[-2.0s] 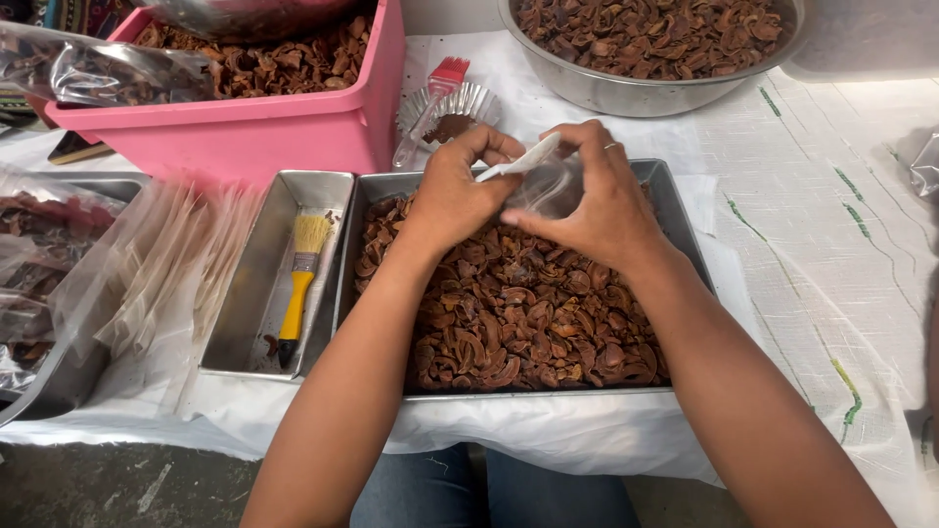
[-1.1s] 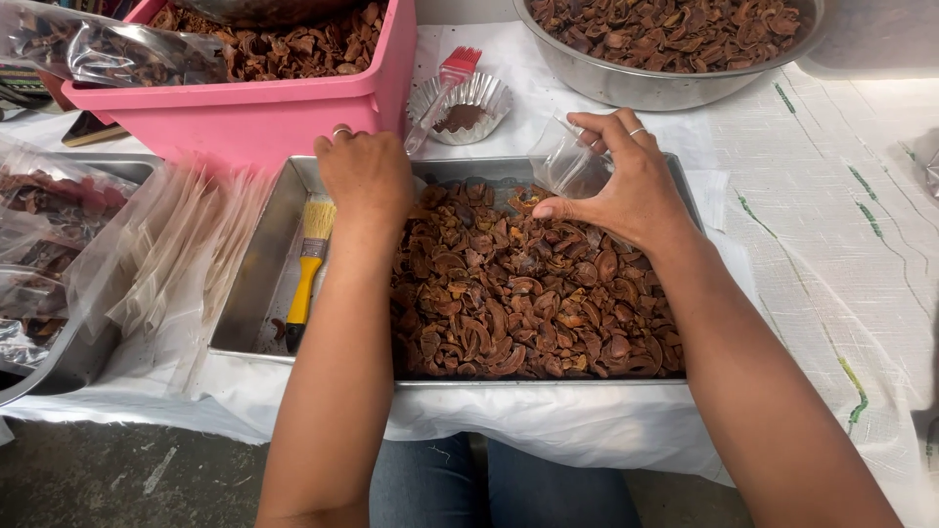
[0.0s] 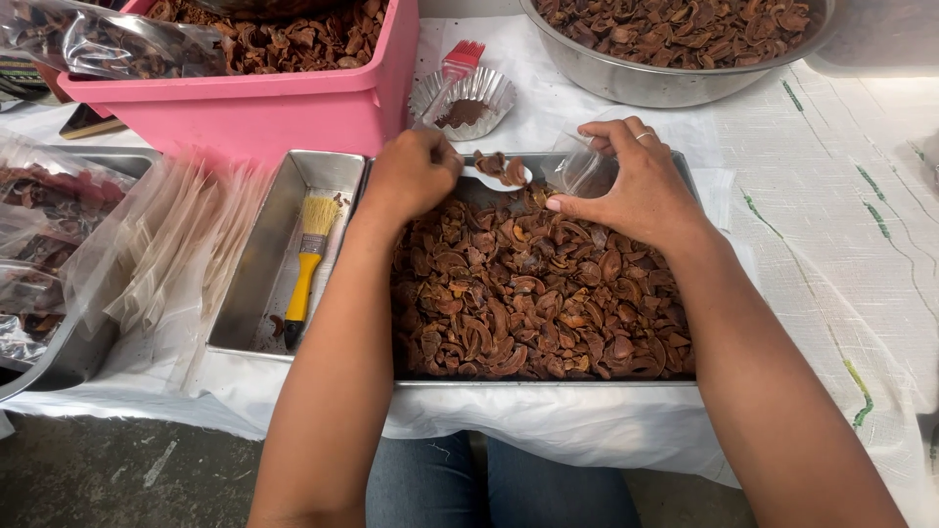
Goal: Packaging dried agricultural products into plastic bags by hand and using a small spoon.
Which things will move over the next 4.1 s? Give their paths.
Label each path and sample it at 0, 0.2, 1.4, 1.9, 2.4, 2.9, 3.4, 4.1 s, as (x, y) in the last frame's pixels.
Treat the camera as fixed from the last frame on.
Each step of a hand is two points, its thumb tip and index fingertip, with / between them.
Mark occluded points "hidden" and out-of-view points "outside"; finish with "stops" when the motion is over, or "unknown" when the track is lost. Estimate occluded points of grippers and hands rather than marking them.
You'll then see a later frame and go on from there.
white plastic spoon: (484, 176) (495, 167) (503, 192) (514, 187) (511, 170) (521, 117) (502, 134) (507, 212)
small clear plastic bag: (581, 167) (568, 180) (589, 169) (599, 157) (568, 176) (587, 155) (591, 152) (598, 151)
left hand: (456, 163)/(456, 169) (463, 161)/(461, 162) (480, 198)/(485, 188) (492, 175)/(493, 180) (484, 167)/(481, 166) (483, 129)/(480, 122) (474, 141)/(468, 130) (496, 203)/(496, 207)
right hand: (557, 213)/(585, 137) (547, 225)/(577, 146) (569, 214)/(587, 147) (578, 197)/(601, 133) (545, 229)/(576, 150) (554, 202)/(600, 127) (565, 193)/(607, 128) (575, 196)/(612, 130)

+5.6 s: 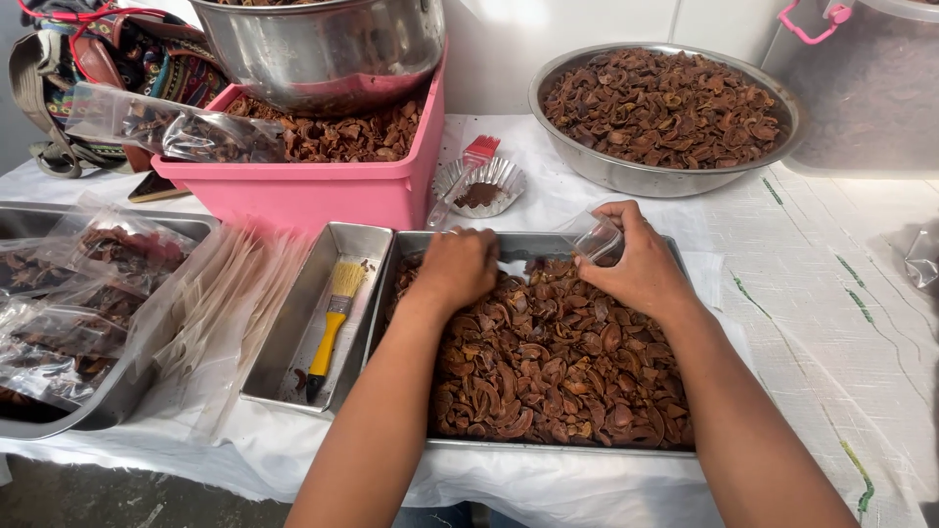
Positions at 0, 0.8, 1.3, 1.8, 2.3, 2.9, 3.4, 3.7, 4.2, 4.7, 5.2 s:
white plastic spoon: (509, 267) (508, 257) (537, 235) (563, 230) (511, 225) (537, 216) (552, 244) (512, 223) (505, 275) (516, 284) (496, 242)
small clear plastic bag: (596, 239) (590, 246) (575, 252) (583, 251) (599, 238) (583, 243) (583, 247) (593, 232) (589, 230) (592, 231) (578, 249)
left hand: (491, 271)/(492, 264) (481, 250)/(480, 252) (521, 236)/(520, 232) (527, 234)/(529, 230) (481, 227)/(475, 224) (503, 222)/(501, 220) (522, 241)/(519, 236) (479, 225)/(474, 216) (478, 273)/(482, 259) (515, 275)/(515, 283) (466, 229)/(464, 234)
right hand: (574, 271)/(601, 221) (569, 286)/(590, 233) (555, 292)/(583, 232) (556, 280)/(588, 223) (572, 265)/(607, 211) (554, 279)/(585, 211) (560, 281)/(573, 226) (572, 270)/(596, 214) (570, 268)/(596, 209) (572, 268)/(598, 213) (568, 287)/(580, 225)

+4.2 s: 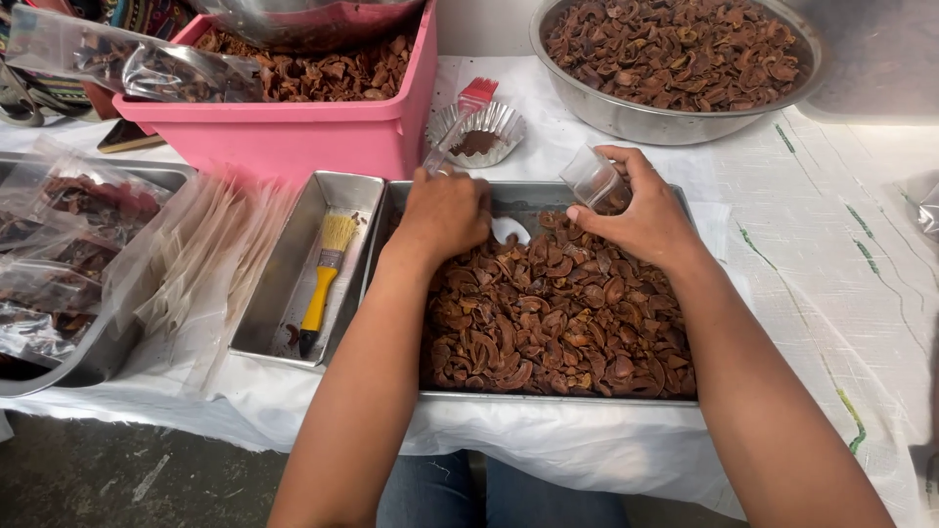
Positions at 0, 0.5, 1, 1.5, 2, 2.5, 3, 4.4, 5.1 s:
white plastic spoon: (505, 229) (516, 239) (496, 193) (515, 170) (529, 244) (495, 198) (557, 177) (502, 177) (545, 160)
small clear plastic bag: (596, 180) (599, 181) (583, 201) (583, 194) (585, 193) (584, 199) (583, 197) (584, 192) (589, 191)
left hand: (477, 227)/(481, 212) (516, 229)/(515, 237) (464, 179)/(462, 185) (487, 173)/(484, 161) (516, 248)/(521, 240) (468, 184)/(466, 189) (523, 178)/(524, 167) (476, 177)/(476, 179) (511, 169)/(515, 163)
right hand: (574, 221)/(604, 157) (576, 221)/(605, 162) (572, 241)/(585, 175) (563, 232)/(591, 175) (567, 222)/(594, 171) (567, 239)/(589, 180) (558, 229)/(592, 176) (570, 230)/(595, 174) (567, 227)/(595, 172)

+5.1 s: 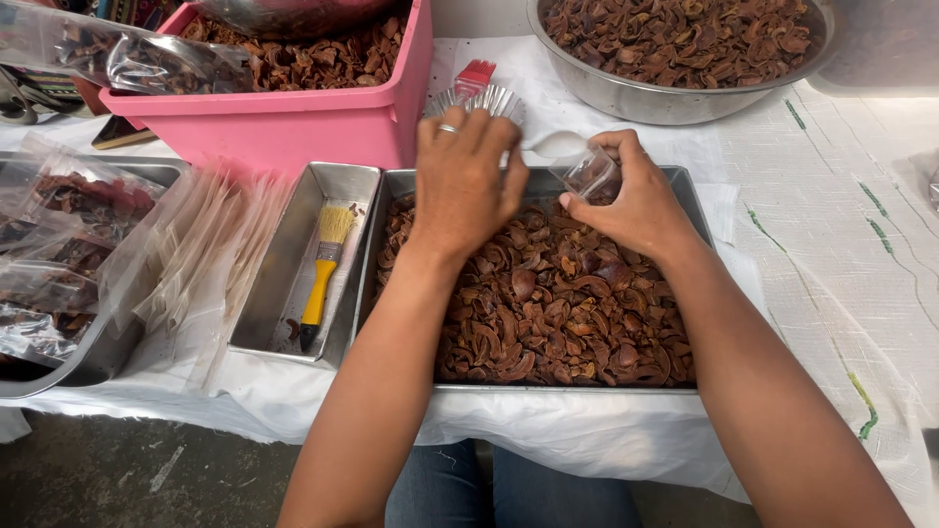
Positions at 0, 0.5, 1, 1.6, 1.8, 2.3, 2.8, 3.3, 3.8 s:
white plastic spoon: (543, 144) (531, 223) (511, 208) (534, 178) (556, 145) (571, 165) (558, 157) (567, 166) (523, 161)
small clear plastic bag: (590, 175) (594, 167) (595, 166) (570, 194) (584, 176) (591, 175) (590, 176) (589, 178) (615, 195)
left hand: (509, 154)/(512, 148) (510, 224)/(510, 219) (492, 190)/(486, 190) (523, 183)/(522, 173) (520, 149)/(521, 143) (535, 166)/(531, 166) (527, 158)/(525, 165) (529, 167)/(533, 166) (572, 159)/(545, 159)
right hand: (568, 212)/(596, 155) (573, 202)/(603, 148) (573, 205)/(603, 147) (548, 229)/(574, 165) (554, 210)/(593, 150) (564, 206)/(595, 153) (575, 210)/(593, 149) (570, 205)/(588, 144) (644, 154)/(599, 104)

